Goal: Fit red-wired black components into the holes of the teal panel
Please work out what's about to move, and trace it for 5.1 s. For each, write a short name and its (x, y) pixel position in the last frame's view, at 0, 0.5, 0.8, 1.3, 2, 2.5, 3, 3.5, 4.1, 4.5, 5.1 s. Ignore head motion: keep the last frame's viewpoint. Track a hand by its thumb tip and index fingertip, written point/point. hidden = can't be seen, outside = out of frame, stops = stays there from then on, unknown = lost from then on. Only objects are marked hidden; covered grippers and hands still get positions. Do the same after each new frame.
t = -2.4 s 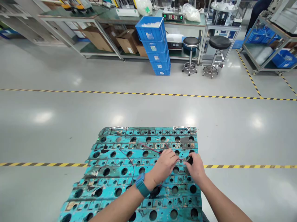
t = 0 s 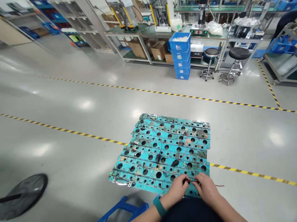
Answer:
black component with red wires: (158, 158) (158, 158) (158, 158) (158, 158) (158, 158) (158, 158) (158, 158) (158, 158) (158, 158) (158, 158) (177, 153)
black component with red wires: (175, 163) (175, 163) (175, 163) (175, 163) (177, 164) (191, 150) (202, 135) stops
black component with red wires: (186, 181) (172, 180) stops
left hand: (185, 183)/(189, 182) (175, 181)/(176, 178) (175, 179)/(176, 179) (174, 180)/(172, 175) (178, 166)/(179, 161) (190, 155)/(190, 147) (194, 129)/(197, 126) (193, 126)/(194, 127) (185, 130)/(186, 125) (158, 156)/(154, 155) (175, 156)/(176, 149)
right hand: (194, 182)/(194, 182) (185, 178)/(186, 178) (182, 178)/(182, 179) (186, 176)/(187, 176) (188, 169)/(188, 167) (191, 152)/(190, 148) (200, 136)/(200, 134) (200, 134)/(202, 133) (200, 133)/(207, 129) (180, 158)/(180, 155) (175, 154)/(176, 149)

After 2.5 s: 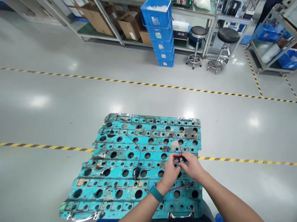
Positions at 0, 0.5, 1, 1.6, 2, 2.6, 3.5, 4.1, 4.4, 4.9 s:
black component with red wires: (136, 173) (136, 173) (136, 173) (136, 173) (136, 173) (162, 165) (185, 137) stops
black component with red wires: (180, 160) (192, 137) stops
left hand: (179, 166)/(178, 156) (182, 131)/(185, 127) (181, 126)/(182, 127) (171, 133)/(172, 126) (136, 173)/(130, 171) (159, 171)/(159, 162) (173, 137)/(176, 132) (172, 132)/(176, 128) (161, 157)/(160, 152) (155, 207)/(157, 199)
right hand: (180, 164)/(178, 157) (190, 139)/(190, 135) (190, 136)/(192, 134) (190, 137)/(198, 129) (166, 171)/(166, 167) (159, 168)/(159, 160) (183, 138)/(185, 135) (181, 149)/(184, 143) (171, 194)/(170, 190) (171, 195)/(169, 195)

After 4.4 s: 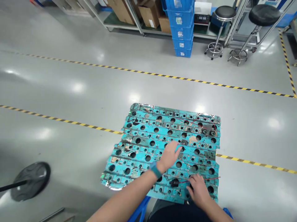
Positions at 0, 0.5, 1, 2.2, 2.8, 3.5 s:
black component with red wires: (174, 183) (176, 185) outside outside outside outside
left hand: (182, 150)/(181, 145) (174, 193)/(176, 186) outside outside outside outside
right hand: (190, 185)/(188, 181) (189, 186)/(187, 185) outside outside outside outside

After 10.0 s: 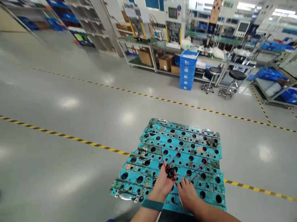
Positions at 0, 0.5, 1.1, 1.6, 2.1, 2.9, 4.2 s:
black component with red wires: (172, 174) (184, 157) (196, 147) (202, 141) stops
black component with red wires: (168, 170) (180, 155) (193, 148) (190, 148) (192, 146) (194, 144) (196, 139)
left hand: (167, 164)/(169, 169) (180, 150)/(183, 153) (194, 142)/(198, 145) (190, 143)/(192, 144) unknown
right hand: (181, 196)/(178, 183) (176, 198)/(176, 183) (196, 151)/(195, 147) (200, 141)/(202, 141) (201, 141)/(202, 139) (195, 144)/(194, 141) (202, 140)/(204, 140)

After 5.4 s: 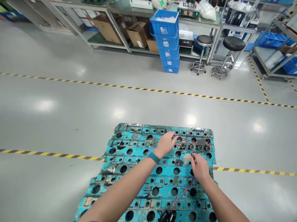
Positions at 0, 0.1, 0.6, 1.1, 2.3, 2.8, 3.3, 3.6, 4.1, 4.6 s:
black component with red wires: (172, 216) (172, 216) (172, 216) (172, 216) (172, 191) (172, 153) (173, 147) (176, 147) (172, 147) (172, 147)
left hand: (177, 139)/(175, 138) (174, 141)/(173, 140) (181, 141)/(182, 140) (164, 187)/(164, 188) (176, 190)/(175, 192) (151, 150)/(151, 152) (159, 138)/(160, 140) (161, 137)/(160, 141) (154, 145)/(154, 149) (154, 158)/(154, 164)
right hand: (191, 156)/(191, 152) (187, 156)/(187, 150) (182, 149)/(183, 146) (179, 211)/(178, 207) (172, 204)/(166, 196) (170, 154)/(173, 149) (169, 147)/(174, 147) (172, 144)/(176, 143) (179, 138)/(178, 137) (180, 144)/(177, 144)

